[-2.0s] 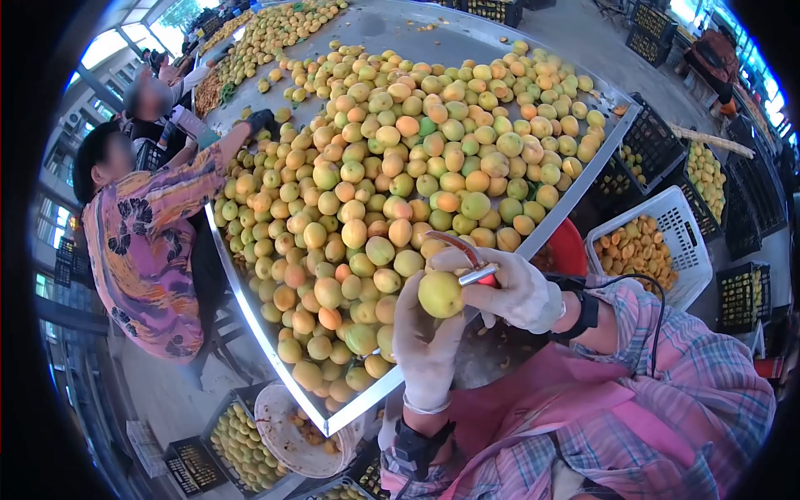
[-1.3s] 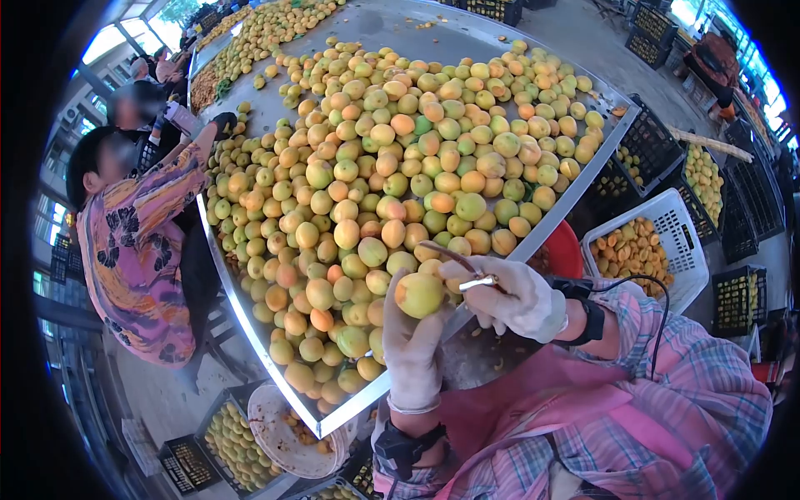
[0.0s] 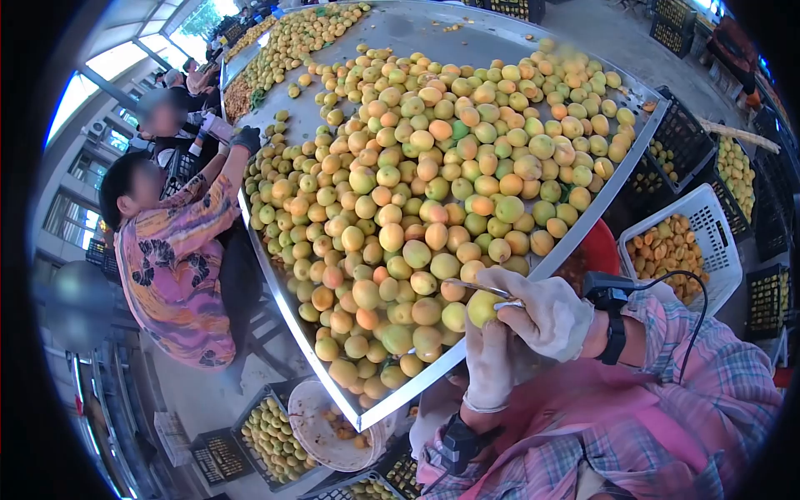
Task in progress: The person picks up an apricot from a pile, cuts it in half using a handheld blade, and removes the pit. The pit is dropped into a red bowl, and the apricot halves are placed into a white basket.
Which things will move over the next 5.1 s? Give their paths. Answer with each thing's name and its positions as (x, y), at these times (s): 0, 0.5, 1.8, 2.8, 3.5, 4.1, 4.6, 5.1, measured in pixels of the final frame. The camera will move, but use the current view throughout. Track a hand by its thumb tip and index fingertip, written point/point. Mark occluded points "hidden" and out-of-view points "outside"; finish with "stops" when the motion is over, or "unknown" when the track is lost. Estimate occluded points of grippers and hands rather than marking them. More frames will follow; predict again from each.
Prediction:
curved knife with red handle: (509, 301) (508, 278) (515, 307) (515, 319) (518, 318) (524, 318) (520, 322) (520, 324)
left hand: (492, 316)/(496, 288) (497, 307)/(477, 278) (489, 316)/(475, 282) (502, 326)/(471, 285) (491, 328)/(467, 284) (499, 327)/(477, 288) (499, 328)/(474, 288) (501, 332)/(471, 291)
right hand: (501, 314)/(486, 273) (510, 285)/(496, 291) (506, 324)/(507, 298) (502, 339)/(499, 314) (503, 335)/(503, 311) (506, 337)/(505, 310) (499, 335)/(500, 302) (498, 341)/(493, 311)

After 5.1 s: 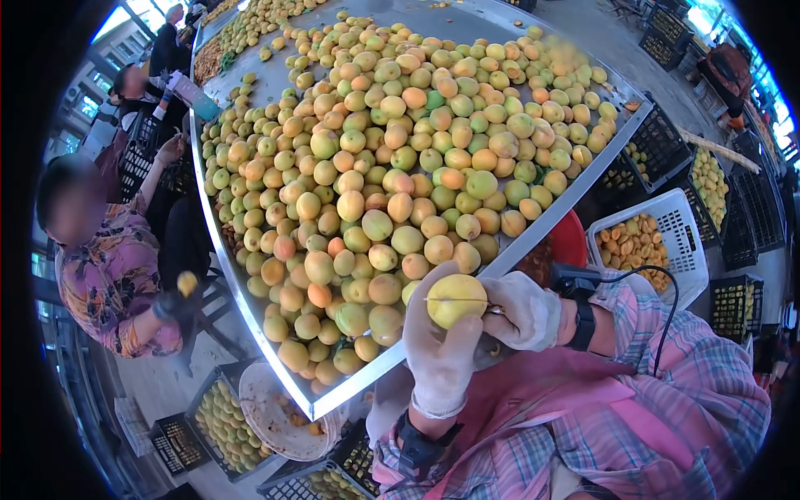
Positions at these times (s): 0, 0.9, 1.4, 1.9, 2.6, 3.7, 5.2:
curved knife with red handle: (492, 307) (490, 311) (492, 315) (479, 311) (473, 303) (491, 295) (608, 234)
yellow apricot: (456, 301) (451, 308) (454, 310) (441, 308) (442, 296) (441, 289) (492, 326)
left hand: (477, 315)/(442, 267) (467, 325)/(456, 276) (485, 322)/(448, 269) (465, 324)/(443, 275) (465, 296)/(433, 269) (453, 297)/(437, 260) (441, 329)/(479, 287)
right hand: (467, 325)/(463, 292) (472, 334)/(465, 297) (474, 334)/(467, 301) (472, 331)/(472, 308) (469, 322)/(481, 304) (480, 315)/(457, 260) (549, 229)/(514, 234)

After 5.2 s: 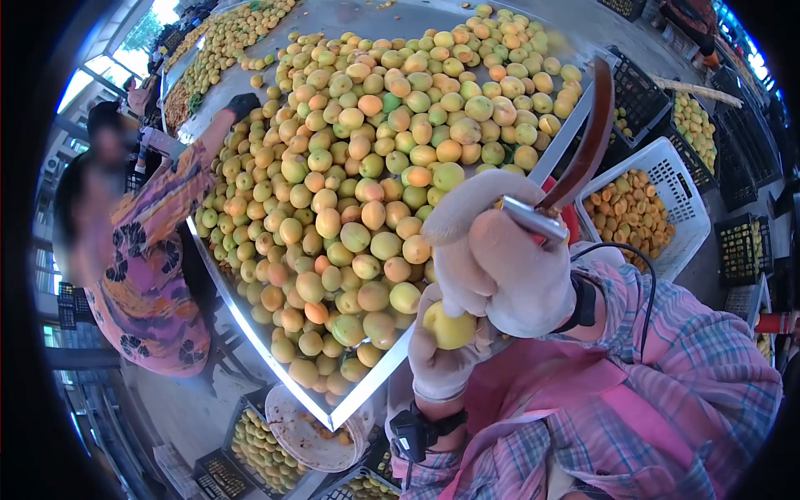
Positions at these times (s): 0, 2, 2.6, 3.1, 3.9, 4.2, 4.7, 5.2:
curved knife with red handle: (538, 217) (466, 207) (491, 193) (528, 134) (632, 175) (646, 183) (434, 254) (441, 273)
yellow apricot: (449, 324) (467, 331) (458, 294) (450, 284) (420, 296) (436, 316) (406, 297) (429, 300)
left hand: (408, 331)/(449, 283) (459, 298)/(447, 276) (472, 284)/(465, 259) (435, 284)/(445, 256) (388, 296)/(413, 261) (380, 317)/(443, 278) (435, 315)/(392, 256) (454, 312)/(401, 261)
right hand: (467, 227)/(433, 238) (436, 249)/(433, 266) (457, 244)/(442, 208) (488, 184)/(469, 165) (625, 193)/(624, 176) (635, 203)/(630, 201) (421, 280)/(421, 262) (434, 301)/(418, 269)

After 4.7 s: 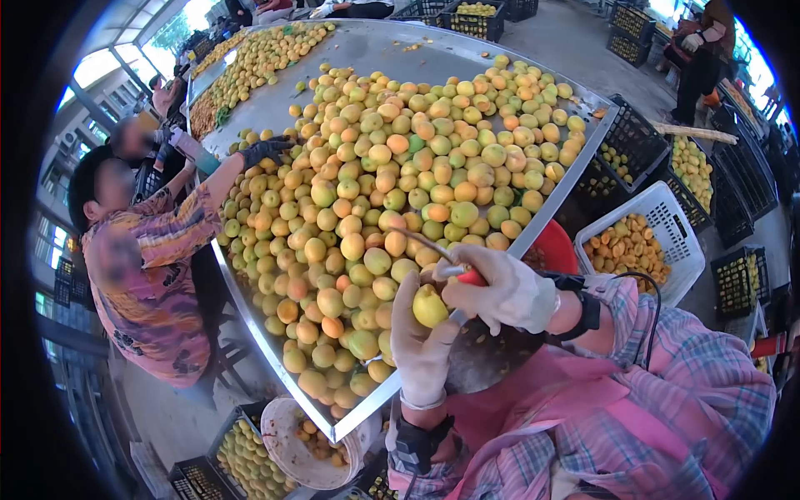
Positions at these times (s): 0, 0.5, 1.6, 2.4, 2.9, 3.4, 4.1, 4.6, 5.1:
curved knife with red handle: (458, 270) (460, 289) (466, 286) (475, 260) (474, 259) (485, 236) (496, 229) (490, 225) (490, 215)
yellow apricot: (430, 306) (450, 310) (448, 302) (430, 302) (428, 299) (430, 299) (452, 307) (452, 300) (467, 301)
left hand: (456, 320)/(419, 273) (471, 319)/(425, 279) (437, 303)/(450, 283) (406, 297)/(429, 282) (425, 301)/(430, 289) (423, 298)/(429, 279) (474, 303)/(466, 292) (478, 296)/(471, 288) (492, 300)/(484, 290)
right hand: (447, 289)/(445, 278) (453, 311)/(441, 284) (461, 312)/(452, 297) (465, 272)/(466, 276) (464, 272)/(465, 278) (471, 254)/(466, 252) (451, 263)/(446, 243) (451, 242)/(452, 247) (455, 264)/(453, 241)

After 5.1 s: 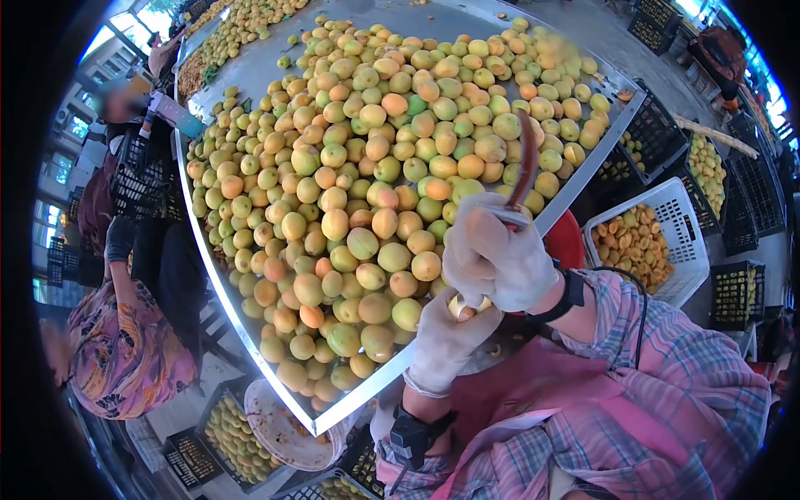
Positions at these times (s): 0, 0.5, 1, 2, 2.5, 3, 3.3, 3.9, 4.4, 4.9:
curved knife with red handle: (510, 216) (527, 239) (487, 250) (474, 215) (479, 206) (507, 207) (519, 205) (498, 366) (575, 216) (560, 255)
yellow apricot: (466, 306) (461, 310) (465, 314) (476, 307) (486, 312) (493, 321) (491, 322) (473, 309) (457, 296) (462, 288)
left hand: (496, 311)/(487, 293) (497, 312)/(490, 293) (500, 322)/(493, 308) (501, 319)/(486, 307) (508, 327)/(498, 313) (512, 328)/(507, 310) (489, 300)/(506, 298) (501, 342)/(499, 307) (444, 289)/(463, 265) (460, 290)/(466, 257)
right hand: (458, 277)/(457, 247) (481, 267)/(472, 256) (452, 276)/(452, 264) (462, 208)/(468, 259) (466, 200)/(475, 251) (496, 197)/(502, 256) (504, 194)/(514, 256) (488, 324)/(483, 332) (509, 228)/(527, 247) (499, 250)/(493, 246)

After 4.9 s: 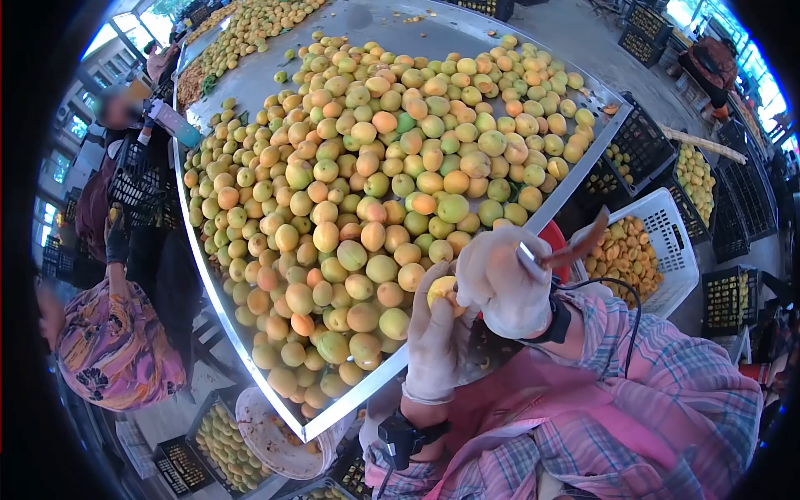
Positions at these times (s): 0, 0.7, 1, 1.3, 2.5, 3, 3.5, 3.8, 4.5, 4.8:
curved knife with red handle: (535, 260) (500, 271) (538, 219) (448, 266) (541, 355) (569, 349) (556, 362) (568, 395) (704, 274) (661, 252)
yellow apricot: (444, 294) (438, 298) (442, 299) (425, 295) (519, 382) (541, 379) (515, 385) (555, 415) hidden hidden
left hand: (441, 295)/(448, 266) (452, 294)/(445, 273) (424, 291)/(442, 267) (401, 297)/(422, 270) (516, 388)/(514, 357) (528, 381)/(532, 354) (509, 387)/(495, 361) (557, 412)/(540, 385) (550, 377)/(551, 357) (483, 347)/(484, 323)
right hand: (477, 256)/(471, 253) (450, 283)/(454, 286) (491, 221)/(496, 259) (441, 291)/(431, 281) (526, 377)/(517, 386) (552, 367)/(550, 376) (553, 395)/(539, 358) (564, 420)/(549, 399) (698, 281)/(690, 262) (655, 263)/(642, 249)

